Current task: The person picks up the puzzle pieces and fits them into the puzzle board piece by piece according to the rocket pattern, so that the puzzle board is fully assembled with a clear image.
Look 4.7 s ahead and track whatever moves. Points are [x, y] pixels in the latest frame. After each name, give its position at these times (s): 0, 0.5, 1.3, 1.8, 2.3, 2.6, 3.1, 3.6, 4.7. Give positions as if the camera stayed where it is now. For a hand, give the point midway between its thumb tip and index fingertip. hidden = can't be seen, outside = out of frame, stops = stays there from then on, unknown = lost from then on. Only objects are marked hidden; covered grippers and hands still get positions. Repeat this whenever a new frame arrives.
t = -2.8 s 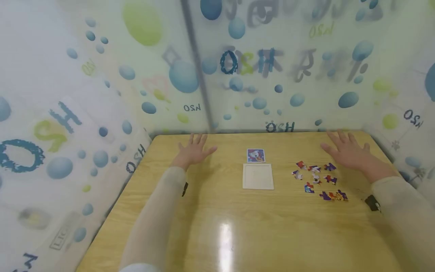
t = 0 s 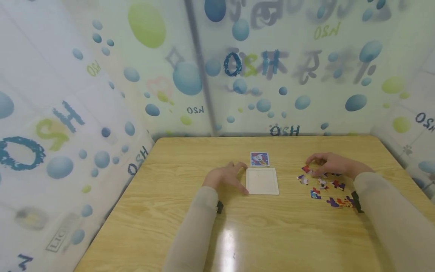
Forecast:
red corner puzzle piece: [306, 170] [306, 170] [306, 170] [306, 170] [305, 169] [307, 165] [307, 159] [276, 150] [253, 170]
right hand: [306, 168] [305, 170] [305, 170] [305, 170] [305, 169] [306, 167] [306, 160] [275, 152] [251, 172]

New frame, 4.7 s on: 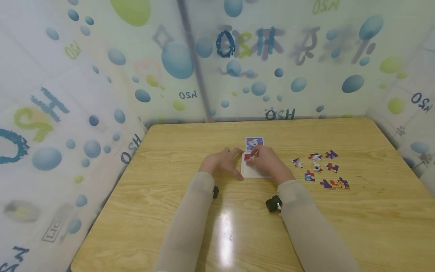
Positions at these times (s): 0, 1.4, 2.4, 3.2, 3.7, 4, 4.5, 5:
right hand: [246, 159] [242, 159] [287, 141] [313, 146] [314, 155] stops

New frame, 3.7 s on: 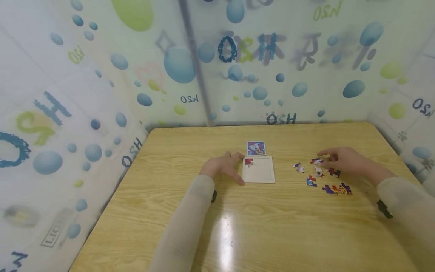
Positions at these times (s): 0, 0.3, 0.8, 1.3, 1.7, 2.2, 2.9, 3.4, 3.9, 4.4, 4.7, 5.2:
red, white and blue puzzle piece: [317, 161] [317, 161] [317, 162] [317, 162] [317, 161] [316, 156] [296, 147] [275, 147] [261, 155] [258, 159] stops
right hand: [315, 160] [316, 161] [316, 162] [317, 163] [317, 162] [315, 158] [294, 148] [273, 151] [259, 157] [256, 161] stops

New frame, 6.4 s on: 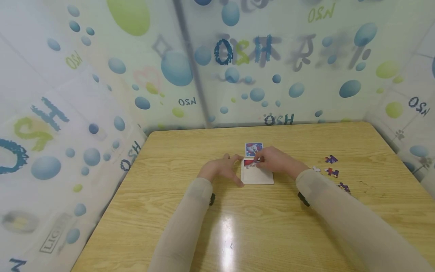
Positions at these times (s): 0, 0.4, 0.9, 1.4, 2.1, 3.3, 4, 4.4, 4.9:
right hand: [251, 165] [252, 164] [265, 155] [293, 152] [323, 154] [328, 161] stops

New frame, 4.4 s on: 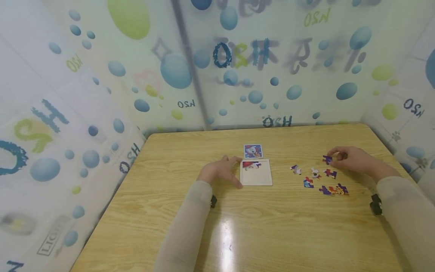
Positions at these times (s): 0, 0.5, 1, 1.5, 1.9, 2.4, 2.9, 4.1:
purple corner puzzle piece: [328, 159] [327, 160] [327, 160] [326, 160] [327, 160] [327, 159] [327, 159] [273, 156]
right hand: [325, 159] [326, 160] [326, 160] [326, 160] [326, 159] [326, 159] [326, 159] [271, 158]

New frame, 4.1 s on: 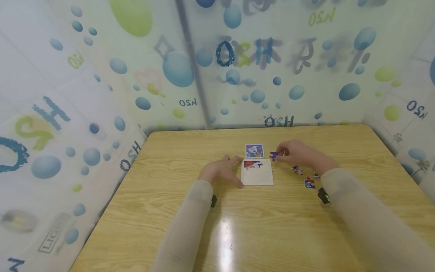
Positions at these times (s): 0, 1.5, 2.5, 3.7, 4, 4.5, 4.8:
purple corner puzzle piece: [275, 156] [266, 164] stops
right hand: [273, 158] [261, 165] [277, 158] [288, 171] stops

